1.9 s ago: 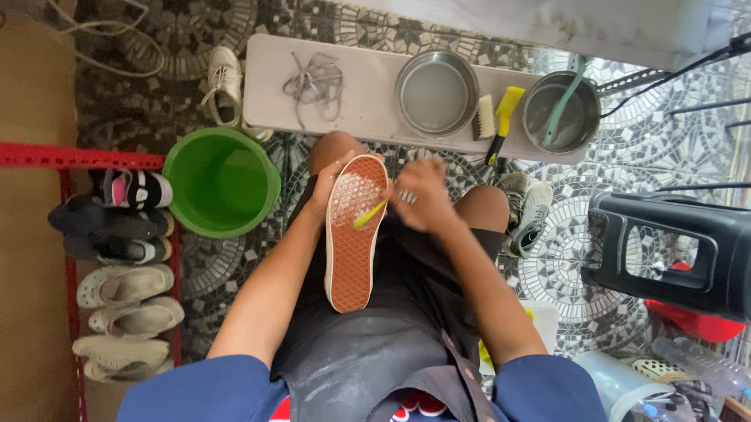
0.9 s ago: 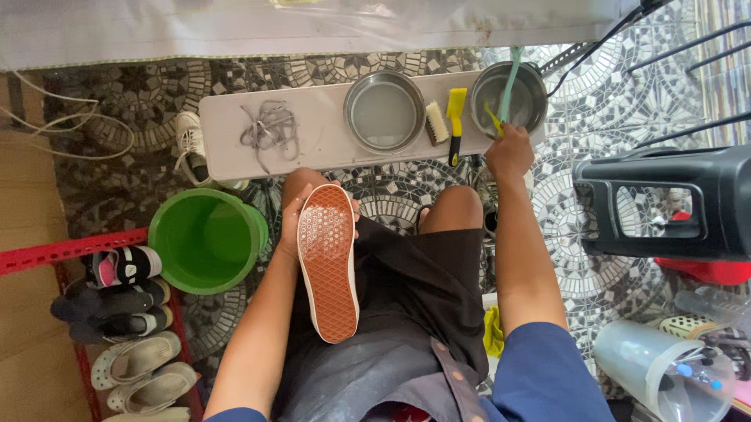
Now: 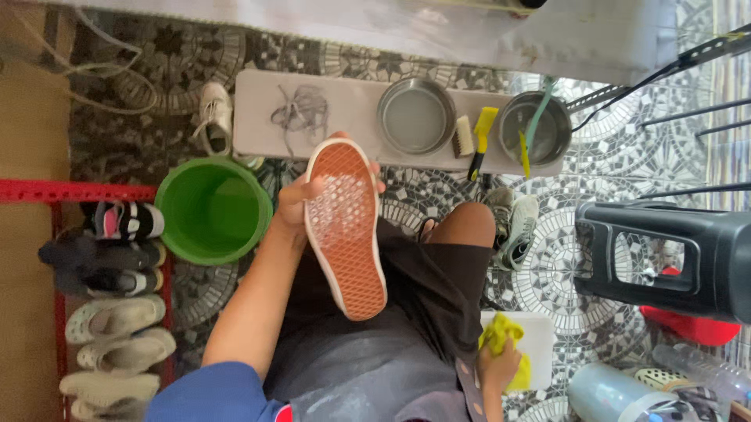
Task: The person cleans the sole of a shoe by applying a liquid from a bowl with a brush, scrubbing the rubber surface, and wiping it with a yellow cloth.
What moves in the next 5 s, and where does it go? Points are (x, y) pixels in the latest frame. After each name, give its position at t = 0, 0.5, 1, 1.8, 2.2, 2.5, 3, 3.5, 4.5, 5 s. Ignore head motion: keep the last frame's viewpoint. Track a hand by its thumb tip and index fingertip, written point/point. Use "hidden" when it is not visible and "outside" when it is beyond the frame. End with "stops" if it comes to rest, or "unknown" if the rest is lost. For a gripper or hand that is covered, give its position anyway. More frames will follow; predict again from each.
sneaker with brown waffle sole: (346, 229) (356, 264) (347, 241) (358, 284) (360, 260) (352, 270) (336, 288) (348, 274) (352, 281) (354, 288)
yellow toothbrush: (524, 152) (524, 152) (524, 152) (524, 152) (524, 152) (524, 152) (524, 152) (524, 152) (525, 163) (483, 144)
yellow cloth: (502, 342) (394, 251) (354, 260) (357, 216) (418, 324) (494, 349) (489, 356) (470, 348) stops
left hand: (321, 185)/(347, 140) (350, 239)/(369, 172) (317, 244)/(349, 185) (325, 187)/(379, 190) (308, 213)/(375, 186) (319, 199)/(362, 187) (324, 217)/(367, 212) (337, 189)/(380, 196) (343, 199)/(381, 204) (344, 207)/(381, 212)
right hand: (489, 341)/(510, 333) (392, 267)/(411, 233) (308, 309)/(316, 272) (351, 242)/(353, 209) (425, 327)/(425, 309) (528, 323)/(540, 331) (505, 326)/(529, 329) (516, 170)/(532, 165) (529, 177)/(530, 177) (495, 154)/(491, 150)

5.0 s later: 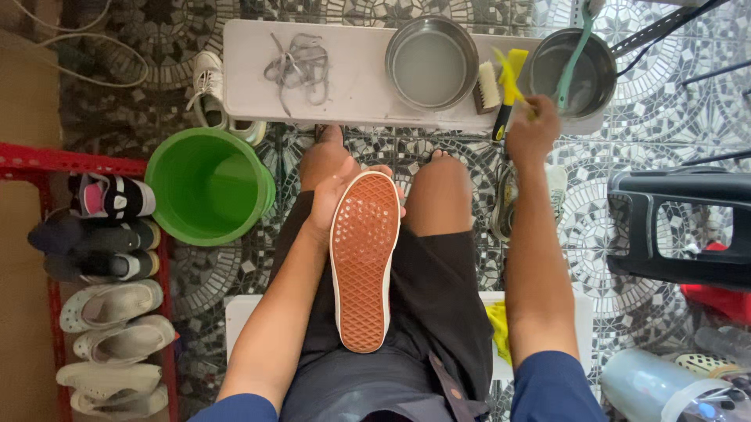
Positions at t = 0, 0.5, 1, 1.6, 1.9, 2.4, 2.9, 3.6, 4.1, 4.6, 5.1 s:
sneaker with brown waffle sole: (363, 260) (294, 208) (282, 192) (303, 190) (315, 198) (325, 191) stops
yellow toothbrush: (514, 87) (455, 93) (463, 87) (416, 128) (348, 205) (371, 185) (349, 205) (345, 205) (361, 193) (336, 210) (354, 185)
left hand: (349, 163)/(394, 170) (201, 161)/(220, 124) (196, 151)/(214, 98) (235, 136)/(266, 107) (275, 116)/(310, 132) (288, 108)/(318, 123) (294, 111)/(321, 121) (286, 113)/(312, 122) stops
right hand: (526, 103)/(521, 100) (468, 95)/(472, 93) (477, 94)/(485, 91) (435, 117)/(437, 121) (362, 185)/(376, 181) (382, 167)/(399, 164) (359, 193)/(374, 187) (359, 194)/(378, 187) (380, 177)/(402, 174) (353, 196)/(374, 192) (379, 163)/(399, 165)

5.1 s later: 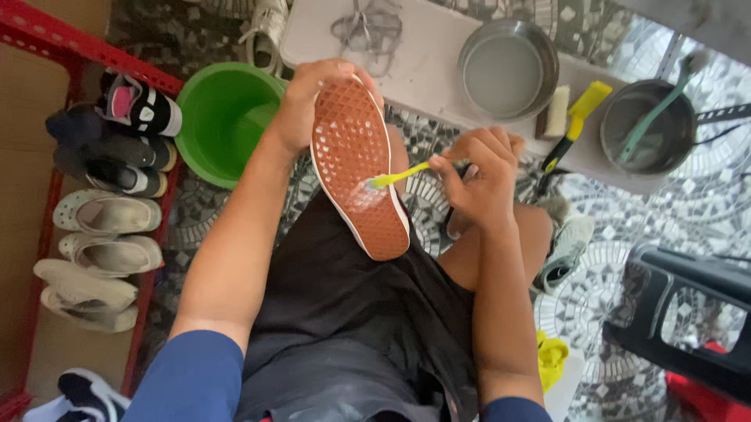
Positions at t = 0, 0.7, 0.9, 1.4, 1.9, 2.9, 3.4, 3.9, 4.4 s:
sneaker with brown waffle sole: (358, 169) (356, 165) (358, 169) (339, 149) (393, 157) (412, 260) (420, 257) stops
yellow toothbrush: (413, 171) (415, 170) (385, 187) (508, 125) (517, 132) (493, 172) (464, 261) (470, 222) (453, 220)
left hand: (349, 70)/(374, 93) (343, 64)/(372, 91) (351, 68)/(379, 94) (237, 59)/(291, 60) (276, 186)/(300, 164) (418, 163)/(469, 193) (433, 147)/(465, 200) (465, 159)/(473, 201) (465, 153)/(473, 195)
right hand: (429, 157)/(448, 166) (425, 157)/(443, 165) (398, 179)/(418, 184) (523, 133)/(486, 152) (490, 133)/(488, 142) (434, 202)/(456, 215) (477, 245)/(486, 258) (479, 189)/(497, 204) (462, 191)/(473, 191)

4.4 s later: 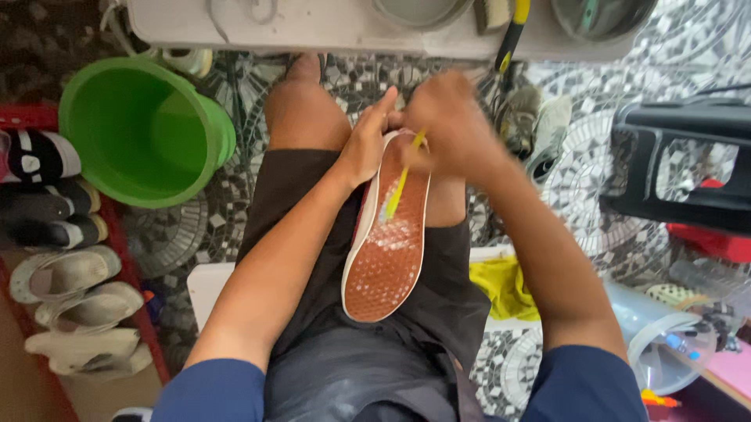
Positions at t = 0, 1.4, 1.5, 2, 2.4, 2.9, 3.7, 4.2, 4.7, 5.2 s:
yellow toothbrush: (405, 173) (419, 142) (403, 172) (415, 175) (434, 164) (420, 196) (434, 183) (440, 169) (430, 174) (437, 161)
right hand: (405, 137)/(417, 133) (432, 93)/(452, 92) (413, 128)/(429, 116) (423, 144)/(428, 118) (446, 110)/(468, 115) (415, 165)/(433, 158) (454, 151)/(453, 125) (448, 128)/(464, 121) (434, 139)/(438, 130) (444, 128)/(453, 125)

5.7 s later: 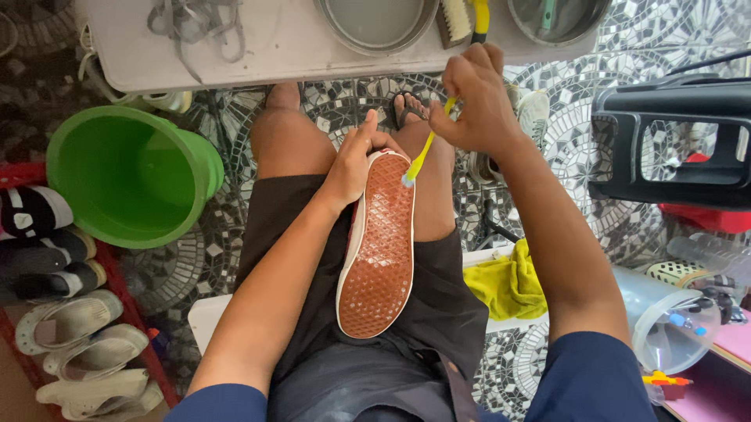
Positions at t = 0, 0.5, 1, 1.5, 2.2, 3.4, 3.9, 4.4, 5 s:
yellow toothbrush: (429, 141) (536, 17) (547, 14) (550, 37) (528, 59) (431, 130) (403, 157) (408, 137) (405, 140)
right hand: (437, 105)/(456, 95) (552, 40)/(553, 41) (561, 58)/(558, 19) (552, 71)/(559, 52) (540, 95)/(529, 82) (426, 111)/(450, 98) (398, 141)/(415, 136) (409, 107)/(419, 122) (419, 110)/(406, 127)

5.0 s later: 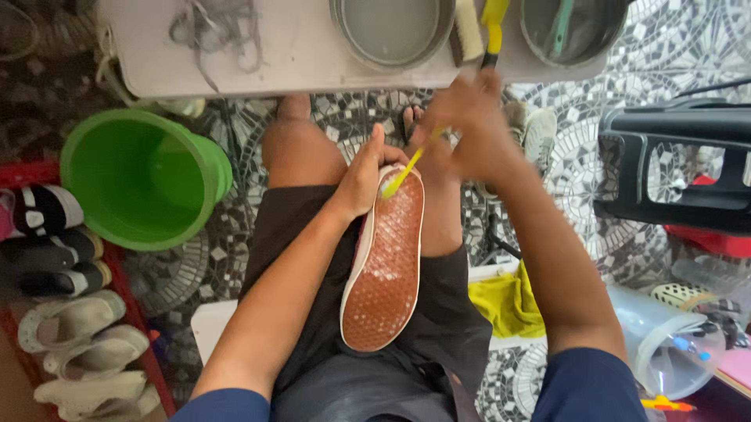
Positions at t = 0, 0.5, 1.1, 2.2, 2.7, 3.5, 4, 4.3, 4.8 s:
yellow toothbrush: (415, 159) (415, 171) (420, 167) (444, 155) (436, 177) (446, 187) (436, 221) (422, 223) (420, 186)
right hand: (431, 131)/(418, 147) (403, 169)/(435, 149) (399, 174)/(423, 150) (416, 189)/(437, 144) (413, 227)/(427, 175) (414, 229)/(441, 177) (408, 262)/(435, 207) (396, 263)/(418, 207) (390, 224)/(415, 175)

